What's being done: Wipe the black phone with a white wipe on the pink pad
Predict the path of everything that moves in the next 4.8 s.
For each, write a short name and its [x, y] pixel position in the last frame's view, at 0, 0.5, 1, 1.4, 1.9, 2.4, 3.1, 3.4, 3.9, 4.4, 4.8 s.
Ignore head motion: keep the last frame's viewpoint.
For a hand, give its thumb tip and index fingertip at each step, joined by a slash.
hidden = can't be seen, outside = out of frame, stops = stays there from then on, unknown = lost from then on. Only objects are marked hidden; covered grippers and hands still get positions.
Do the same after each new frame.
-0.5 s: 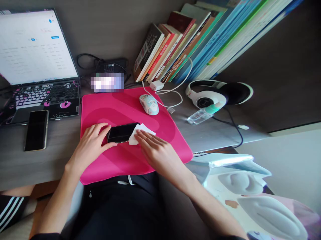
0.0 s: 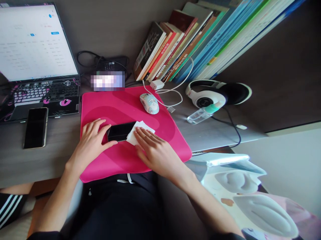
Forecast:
white wipe: [139, 133] [136, 127] [134, 127] [135, 134] [132, 131] [128, 134] [127, 133] stops
right hand: [137, 145]/[132, 131] [129, 143]/[129, 125] [126, 143]/[127, 125] [124, 153]/[127, 132] [121, 150]/[125, 129] [119, 153]/[121, 133] [121, 146]/[121, 131] [126, 143]/[121, 131] [133, 141]/[121, 132] stops

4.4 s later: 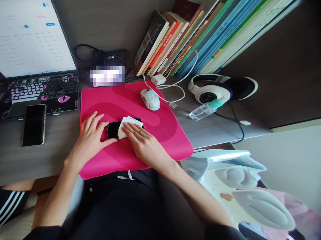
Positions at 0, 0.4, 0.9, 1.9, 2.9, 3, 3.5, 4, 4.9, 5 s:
white wipe: [129, 127] [129, 128] [130, 131] [120, 134] [121, 126] [128, 125] [141, 132] [137, 123] [140, 137] [140, 136]
right hand: [133, 138]/[120, 129] [133, 138]/[120, 129] [133, 143]/[120, 134] [123, 146]/[110, 138] [124, 136]/[114, 127] [131, 135]/[119, 126] [143, 144]/[133, 133] [133, 136]/[128, 121] [134, 150]/[133, 135] [134, 149]/[132, 135]

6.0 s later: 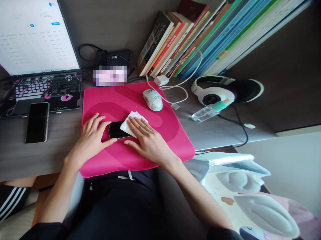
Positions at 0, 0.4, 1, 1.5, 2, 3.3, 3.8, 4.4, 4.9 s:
white wipe: [133, 124] [131, 129] [127, 130] [127, 130] [128, 130] [136, 125] [117, 127] [115, 131] [131, 134]
right hand: [125, 142]/[126, 121] [121, 148]/[123, 126] [120, 150]/[121, 128] [120, 149]/[120, 128] [120, 149]/[119, 127] [125, 139]/[128, 120] [106, 145]/[111, 125] [110, 152]/[107, 133] [127, 148]/[123, 133]

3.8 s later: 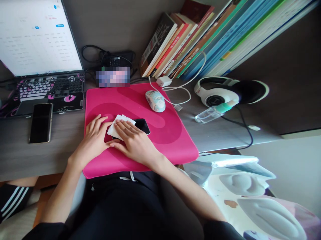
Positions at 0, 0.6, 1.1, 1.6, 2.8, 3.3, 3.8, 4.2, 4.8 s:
white wipe: [120, 127] [118, 131] [134, 135] [143, 127] [144, 131] [140, 124] [140, 125] [142, 137] [137, 125]
right hand: [109, 145]/[114, 125] [112, 153]/[109, 133] [130, 149]/[126, 133] [137, 138]/[136, 123] [138, 142]/[137, 127] [134, 136]/[134, 120] [133, 137]/[133, 122] [134, 150]/[135, 134] [130, 138]/[131, 122]

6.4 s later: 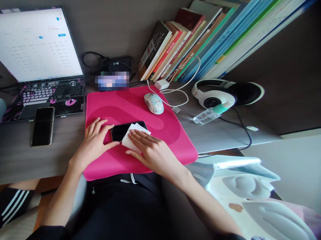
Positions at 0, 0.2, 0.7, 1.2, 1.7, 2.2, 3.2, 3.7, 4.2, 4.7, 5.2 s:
white wipe: [134, 136] [134, 136] [135, 136] [142, 136] [142, 131] [141, 129] [141, 131] [140, 127] [143, 138] [135, 130] [130, 136]
right hand: [127, 151]/[127, 135] [127, 150]/[127, 135] [128, 150]/[127, 134] [137, 147]/[135, 134] [138, 141]/[137, 128] [135, 140]/[136, 125] [136, 141]/[135, 128] [135, 140]/[134, 124] [136, 153]/[136, 136] [130, 144]/[129, 127] [123, 153]/[122, 134]

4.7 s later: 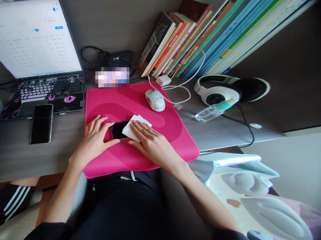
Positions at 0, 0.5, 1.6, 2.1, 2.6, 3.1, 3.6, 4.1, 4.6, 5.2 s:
white wipe: [135, 127] [130, 133] [116, 128] [124, 137] [145, 130] [141, 123] [141, 128] [134, 133] [120, 128] [124, 135]
left hand: [118, 140]/[114, 124] [118, 140]/[114, 124] [115, 139]/[111, 121] [112, 139]/[113, 123] [117, 140]/[113, 123] [118, 140]/[114, 123] [117, 140]/[114, 123] [117, 140]/[114, 124] [116, 140]/[112, 122] [112, 139]/[113, 123]
right hand: [130, 141]/[129, 124] [123, 151]/[122, 132] [110, 149]/[109, 130] [125, 152]/[117, 137] [144, 138]/[139, 128] [137, 137]/[134, 119] [137, 142]/[133, 125] [128, 151]/[127, 130] [111, 149]/[112, 126] [123, 148]/[115, 138]

